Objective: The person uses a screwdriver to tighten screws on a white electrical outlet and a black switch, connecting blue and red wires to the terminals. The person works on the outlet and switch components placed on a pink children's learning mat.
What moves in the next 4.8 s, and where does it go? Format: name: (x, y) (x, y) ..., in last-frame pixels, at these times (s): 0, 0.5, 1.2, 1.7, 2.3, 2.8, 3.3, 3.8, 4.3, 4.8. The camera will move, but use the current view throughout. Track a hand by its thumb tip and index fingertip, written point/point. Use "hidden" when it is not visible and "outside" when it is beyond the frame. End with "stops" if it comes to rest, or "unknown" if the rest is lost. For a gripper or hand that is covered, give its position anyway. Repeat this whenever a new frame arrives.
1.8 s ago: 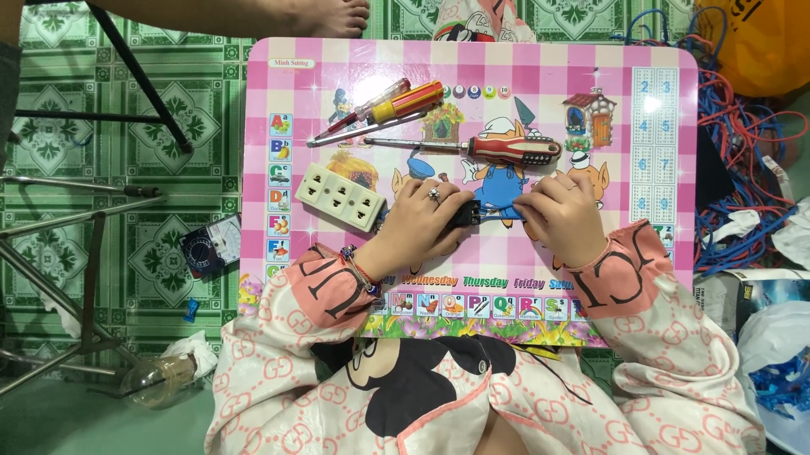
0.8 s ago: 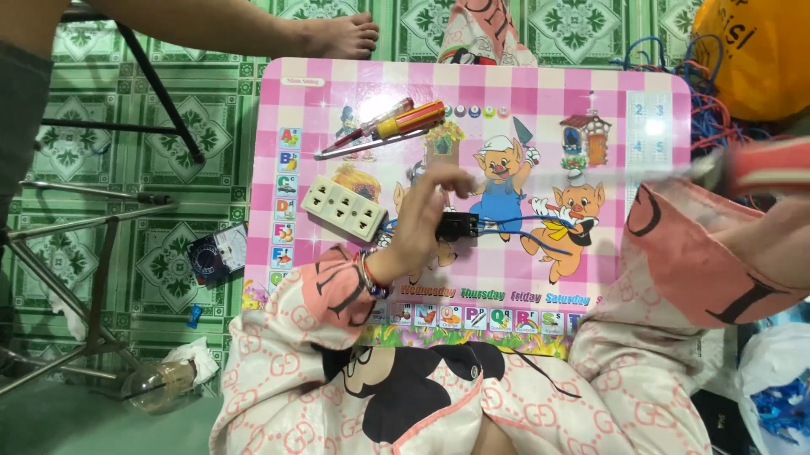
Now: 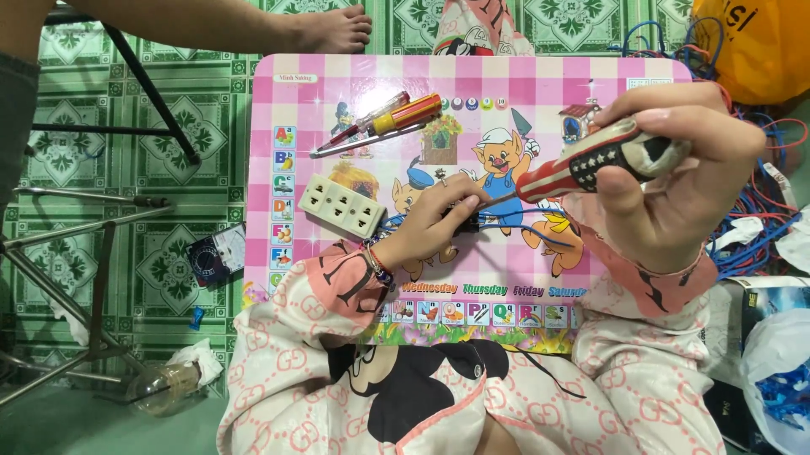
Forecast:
flag-patterned screwdriver: (585, 166) (590, 168) (561, 161) (549, 181) (544, 171) (546, 182) (541, 183) (548, 184) (546, 186) (556, 184)
left hand: (473, 198)/(489, 204) (483, 208)/(496, 208) (485, 211)/(497, 206) (484, 212)/(488, 211) (484, 209)/(492, 204) (487, 212)/(491, 209) (487, 211)/(494, 203) (491, 224)/(500, 204) stops
right hand: (616, 169)/(660, 124) (614, 174)/(657, 130) (554, 195)/(594, 110) (556, 232)/(575, 149) (556, 199)/(572, 131) (529, 218)/(585, 119) (516, 225)/(565, 142) (521, 219)/(575, 143) (524, 239)/(575, 146) (533, 225)/(594, 144)

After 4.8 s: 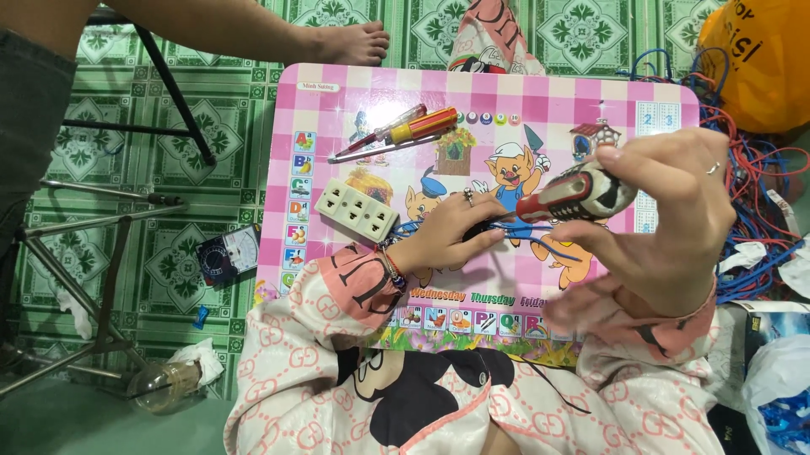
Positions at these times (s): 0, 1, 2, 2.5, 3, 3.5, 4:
flag-patterned screwdriver: (572, 196) (573, 209) (565, 220) (569, 219) (581, 204) (572, 215) (576, 212)
right hand: (549, 234)/(610, 159) (587, 237)/(610, 181) (568, 248)/(614, 206) (561, 252)/(600, 208) (558, 238)/(628, 175) (560, 252)/(617, 198) (548, 245)/(633, 180)

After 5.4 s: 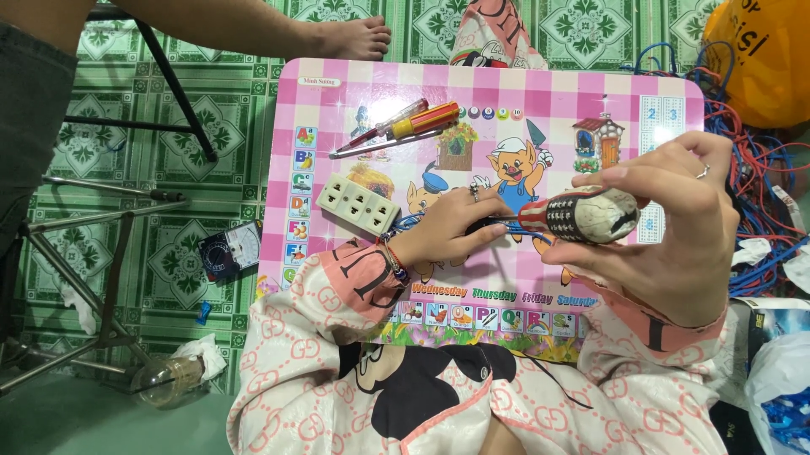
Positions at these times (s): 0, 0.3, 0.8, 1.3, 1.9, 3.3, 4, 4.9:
flag-patterned screwdriver: (572, 216) (570, 211) (581, 203) (585, 201) (567, 210) (560, 196) (564, 217) (565, 220)
left hand: (502, 226)/(512, 219) (492, 221)/(512, 217) (483, 224)/(515, 217) (485, 223)/(516, 219) (506, 236)/(509, 227) (497, 229)/(515, 216) (502, 234)/(511, 223) (506, 241)/(518, 223)
right hand: (543, 265)/(612, 179) (538, 250)/(609, 175) (580, 221)/(611, 167) (591, 224)/(620, 169) (576, 238)/(584, 194) (551, 223)/(588, 163) (540, 257)/(585, 173) (558, 250)/(578, 180)

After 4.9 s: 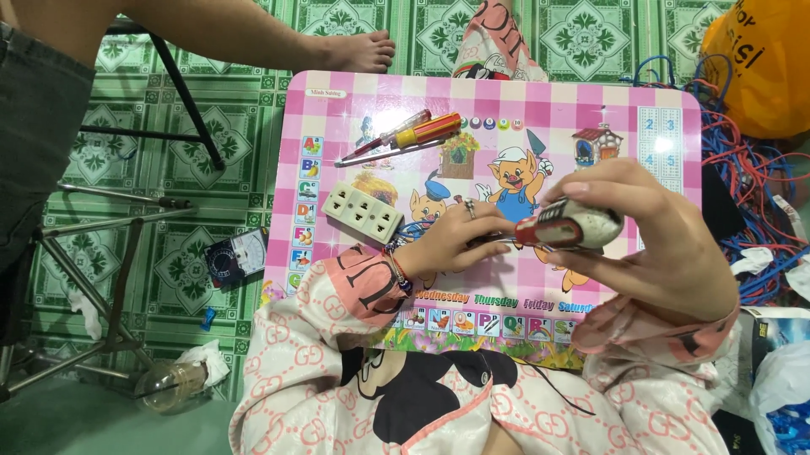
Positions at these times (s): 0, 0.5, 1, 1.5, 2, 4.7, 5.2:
flag-patterned screwdriver: (562, 227) (565, 229) (566, 238) (568, 239) (556, 208) hidden hidden
left hand: (506, 249)/(518, 231) (507, 253)/(514, 229) (508, 250)/(515, 235) (499, 240)/(516, 233) (501, 237)/(510, 228) (443, 239)/(449, 220) (455, 245)/(458, 214)
right hand: (556, 256)/(574, 189) (559, 261)/(581, 191) (566, 267)/(580, 218) (536, 281)/(572, 206) (534, 249)/(568, 162) unknown

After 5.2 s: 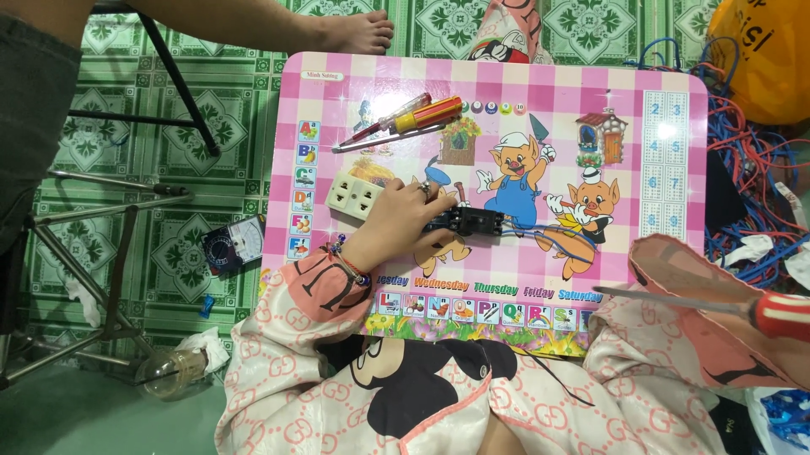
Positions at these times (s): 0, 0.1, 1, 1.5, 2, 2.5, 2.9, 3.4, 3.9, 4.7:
flag-patterned screwdriver: hidden hidden (552, 176) (566, 156) (530, 174) (562, 161) (599, 172) (619, 191) (633, 195) (569, 180)
black switch with blue wires: (477, 221) (481, 218) (494, 216) (500, 214) stops
white three-socket outlet: (364, 200) (368, 201) (381, 207) (383, 206) (389, 203) stops
left hand: (452, 232)/(455, 201) (455, 231)/(457, 199) (470, 229)/(458, 207) (477, 229)/(463, 204) (488, 224)/(475, 199) (487, 223)/(476, 199) (486, 222)/(477, 197) (486, 223)/(479, 196) (486, 224)/(478, 196) (486, 225)/(475, 203)

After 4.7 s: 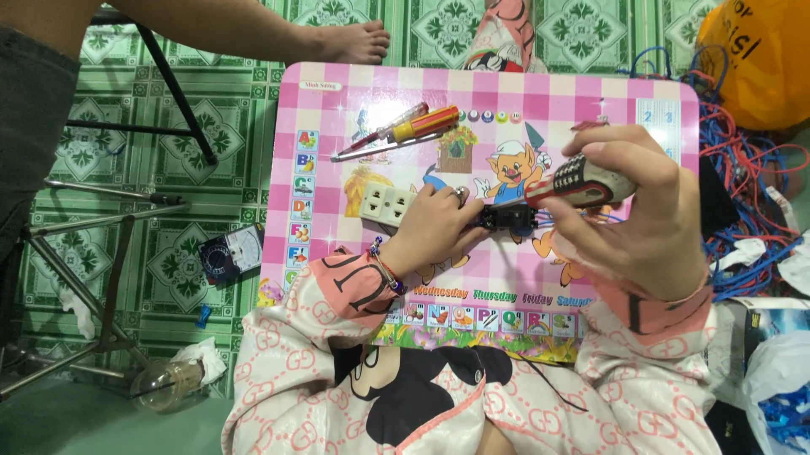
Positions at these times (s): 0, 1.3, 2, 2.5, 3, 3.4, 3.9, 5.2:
flag-patterned screwdriver: (575, 185) (595, 176) (592, 182) (593, 190) (593, 198) (594, 198) (585, 194) (595, 196)
left hand: (488, 231)/(477, 209) (488, 231)/(477, 208) (477, 218)/(475, 209) (473, 213)/(467, 210) (460, 208)/(467, 207) (482, 234)/(470, 206) stops
right hand: (549, 199)/(595, 154) (575, 174)/(617, 159) (584, 202)/(605, 164) (581, 191)/(615, 163) (586, 194)/(621, 171) (578, 201)/(623, 168) (575, 214)/(596, 194) (569, 220)/(617, 179)

